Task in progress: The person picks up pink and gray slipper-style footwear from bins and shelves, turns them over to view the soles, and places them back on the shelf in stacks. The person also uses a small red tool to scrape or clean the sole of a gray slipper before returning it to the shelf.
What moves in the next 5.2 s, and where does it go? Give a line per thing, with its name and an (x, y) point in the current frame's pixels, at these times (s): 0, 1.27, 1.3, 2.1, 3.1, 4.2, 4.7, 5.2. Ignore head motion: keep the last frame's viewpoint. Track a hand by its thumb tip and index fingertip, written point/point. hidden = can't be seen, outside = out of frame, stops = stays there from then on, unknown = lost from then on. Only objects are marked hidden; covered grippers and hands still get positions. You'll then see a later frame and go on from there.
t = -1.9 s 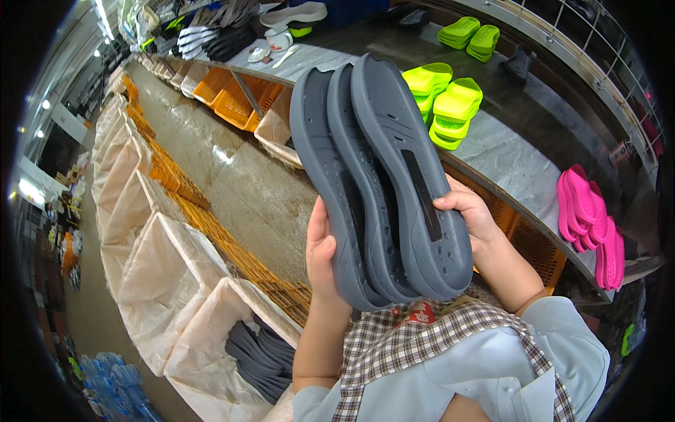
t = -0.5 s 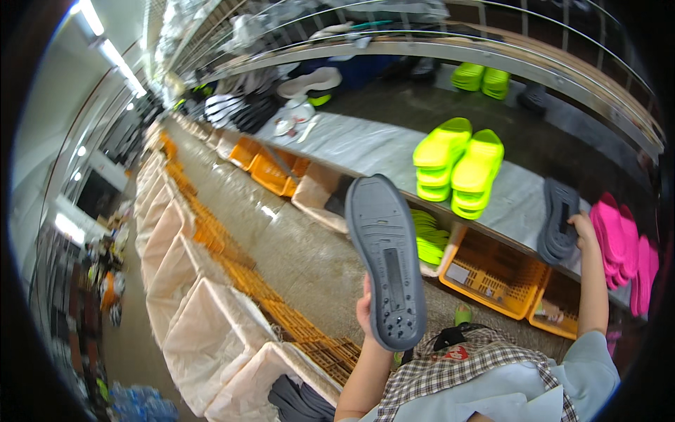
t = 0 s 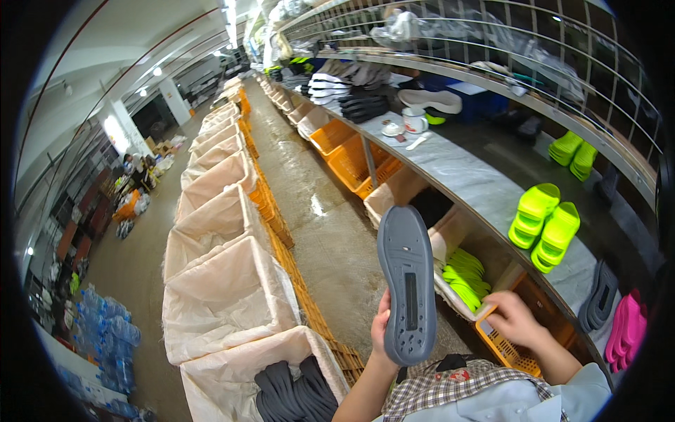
gray sole with black strip: (407, 285) (321, 192) (317, 190) (267, 149) (251, 118) (272, 99) (275, 95) (278, 92)
left hand: (391, 313)/(397, 284) (323, 211)/(325, 210) (318, 207)/(321, 207) (268, 157)/(269, 157) (245, 118)/(250, 120) (272, 96)/(272, 98) (278, 92)/(281, 89) (282, 89)/(286, 86)
right hand: (490, 321)/(489, 299) (339, 203)/(338, 197) (332, 199)/(332, 193) (298, 141)/(297, 146) (278, 103)/(279, 103) (288, 82)/(288, 79) (287, 79)/(288, 76) (288, 87)/(287, 82)

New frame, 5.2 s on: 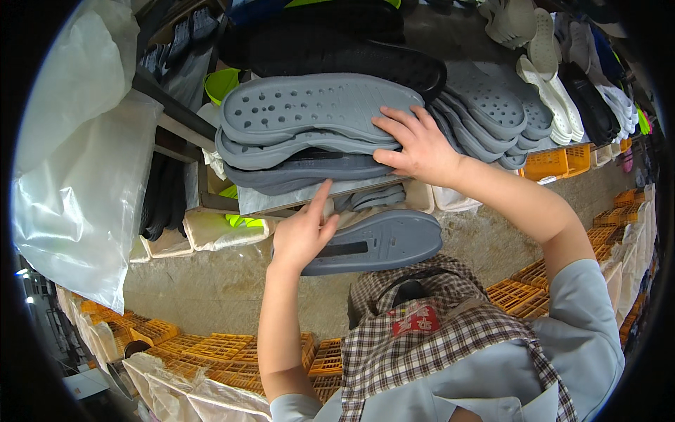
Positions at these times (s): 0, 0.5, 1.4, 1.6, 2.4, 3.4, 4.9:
gray sole with black strip: (369, 244) (372, 236) (382, 244) (383, 241) (380, 268) (401, 229) (389, 234)
stack of gray perforated soles: (322, 118) (321, 115) (303, 160) (294, 186) stops
black sole: (346, 58) (346, 58) (346, 58) (346, 58) (332, 130) (349, 135) (307, 137)
stack of black and white soles: (311, 23) (311, 23) (311, 23) (311, 23) (311, 23) (311, 23) outside
left hand: (335, 218)/(324, 183) (338, 214)/(330, 181) (339, 225)/(326, 220) (336, 230)/(322, 222) (325, 259)/(312, 245) (356, 214)/(341, 209) (337, 222)/(323, 218)
right hand: (397, 170)/(383, 155) (397, 146)/(371, 121) (381, 222)/(361, 191) (398, 106)/(405, 68) (404, 119)/(369, 103) (411, 128)/(400, 105) outside

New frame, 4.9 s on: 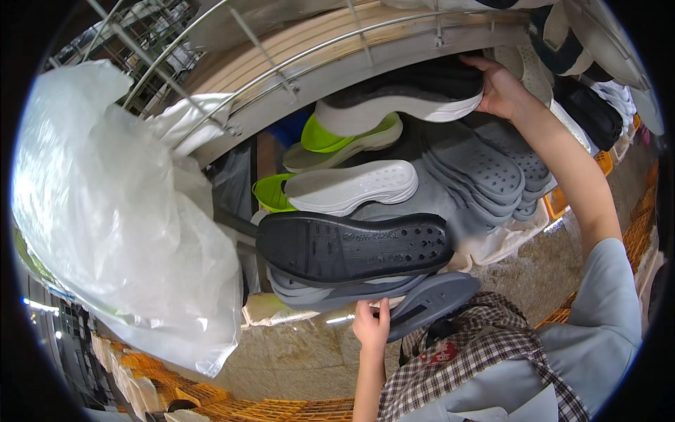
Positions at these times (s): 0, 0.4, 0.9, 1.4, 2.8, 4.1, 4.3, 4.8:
gray sole with black strip: (430, 302) (430, 304) (430, 294) (432, 290) (411, 290) (415, 318) (423, 321) (434, 328)
stack of black and white soles: (399, 95) (343, 140) (351, 163) stops
dark gray sole: hidden hidden hidden hidden (508, 107) (492, 182) (496, 138) (443, 125)
left hand: (386, 299)/(374, 298) (385, 301)/(369, 295) (386, 293)/(374, 294) (387, 289)/(374, 296) (370, 291)/(354, 286) (368, 328)/(352, 318) (377, 328)/(361, 318) (392, 326)/(374, 311)
right hand: (459, 56)/(447, 65) (398, 122)/(388, 130) (405, 109)/(397, 119) (383, 125)/(380, 128) (562, 97)/(558, 80) (564, 148)/(559, 125) (565, 140)/(559, 115) (519, 123)/(507, 99)

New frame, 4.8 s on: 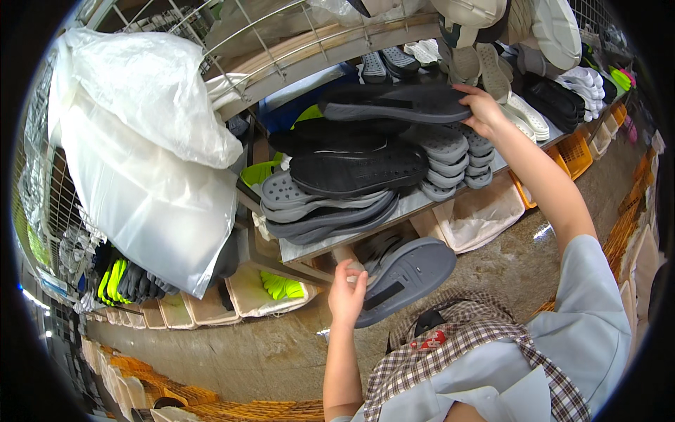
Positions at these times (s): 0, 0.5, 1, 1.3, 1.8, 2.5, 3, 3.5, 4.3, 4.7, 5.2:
gray sole with black strip: (405, 279) (389, 258) (387, 231) (390, 243) (373, 277) (331, 361) (273, 392) (210, 389) (150, 371) (137, 359) (122, 340)
black sole: (359, 169) (359, 169) (359, 169) (359, 169) (346, 154) (311, 183) hidden hidden hidden hidden hidden
dark gray sole: (395, 104) (343, 119) (324, 121) (322, 112) hidden hidden hidden hidden hidden hidden hidden
left hand: (366, 274)/(350, 262) (354, 260)/(326, 251) (354, 237)/(325, 233) (356, 253)/(326, 247) (341, 288)/(315, 284) (312, 377)/(301, 379) (258, 403)/(257, 406) (204, 400)/(205, 402) (145, 377)/(147, 379) (133, 364)/(135, 365) (118, 343)/(120, 344)
right hand: (461, 100)/(451, 84) (385, 115)/(386, 94) (355, 103)/(359, 97) (355, 95)/(359, 81) (380, 166)/(347, 137) (343, 225)/(324, 218) (274, 367)/(269, 365) (204, 382)/(203, 381) (136, 346)/(136, 347) (115, 332)/(114, 332) (111, 326)/(111, 326)

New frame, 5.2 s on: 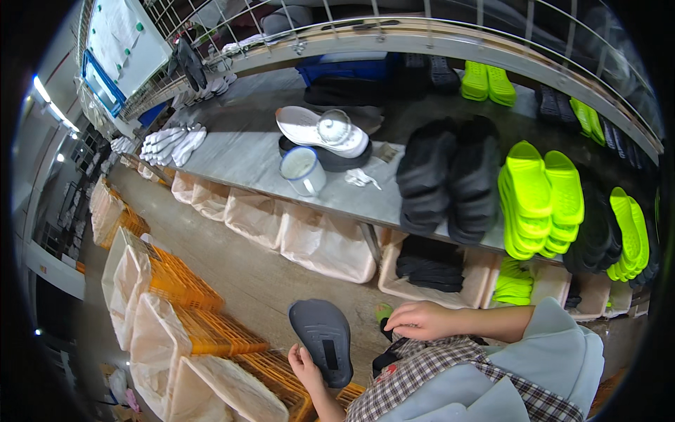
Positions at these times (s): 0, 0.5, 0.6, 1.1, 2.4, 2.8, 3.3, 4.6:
gray sole with black strip: (323, 342) (258, 273) (255, 252) (238, 208) (243, 160) (244, 146) (240, 147) (216, 158)
left hand: (301, 348)/(297, 345) (237, 276)/(253, 270) (236, 256)/(253, 253) (237, 217)/(241, 216) (229, 169)/(245, 163) (232, 159)/(243, 148) (226, 159)/(240, 148) (222, 178)/(250, 164)
right hand: (398, 333)/(387, 330) (335, 218)/(332, 206) (345, 196)/(349, 179) (405, 96)/(410, 105) (295, 145)/(305, 125) (245, 213)/(251, 183) (242, 215)/(249, 186) (233, 196)/(240, 193)

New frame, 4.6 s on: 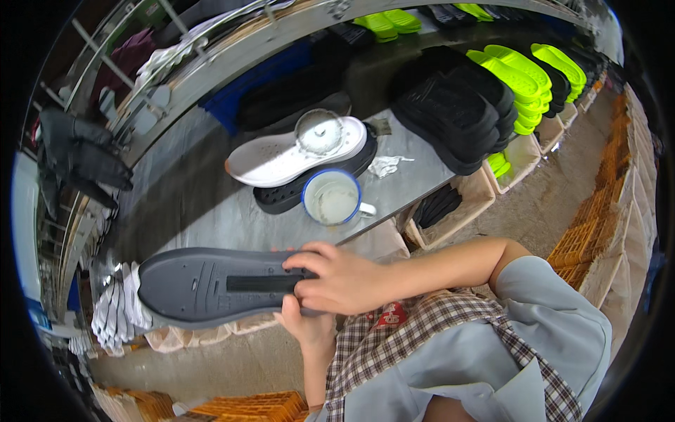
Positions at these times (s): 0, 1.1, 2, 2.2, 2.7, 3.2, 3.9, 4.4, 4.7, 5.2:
gray sole with black strip: (232, 286) (234, 278) (391, 243) (492, 205) (563, 185) (599, 150) (614, 111) (620, 93) (617, 88) (620, 83)
small red scraping tool: hidden hidden hidden hidden hidden hidden (628, 155) (624, 108) (624, 107) (630, 98)
left hand: (282, 299)/(280, 251) (254, 295)/(271, 244) (435, 295)/(424, 216) (526, 256)/(500, 200) (561, 221)/(557, 193) (598, 169)/(594, 148) (614, 111)/(615, 121) (619, 93)/(622, 103) (617, 88)/(619, 97) (619, 82)/(621, 88)
right hand: (308, 305)/(307, 293) (309, 289)/(306, 285) (479, 278)/(476, 268) (505, 275)/(505, 283) (500, 267)/(491, 269) (555, 233)/(550, 233) (628, 156)/(625, 154) (626, 112)/(626, 112) (627, 113)/(627, 112) (632, 101)/(630, 99)

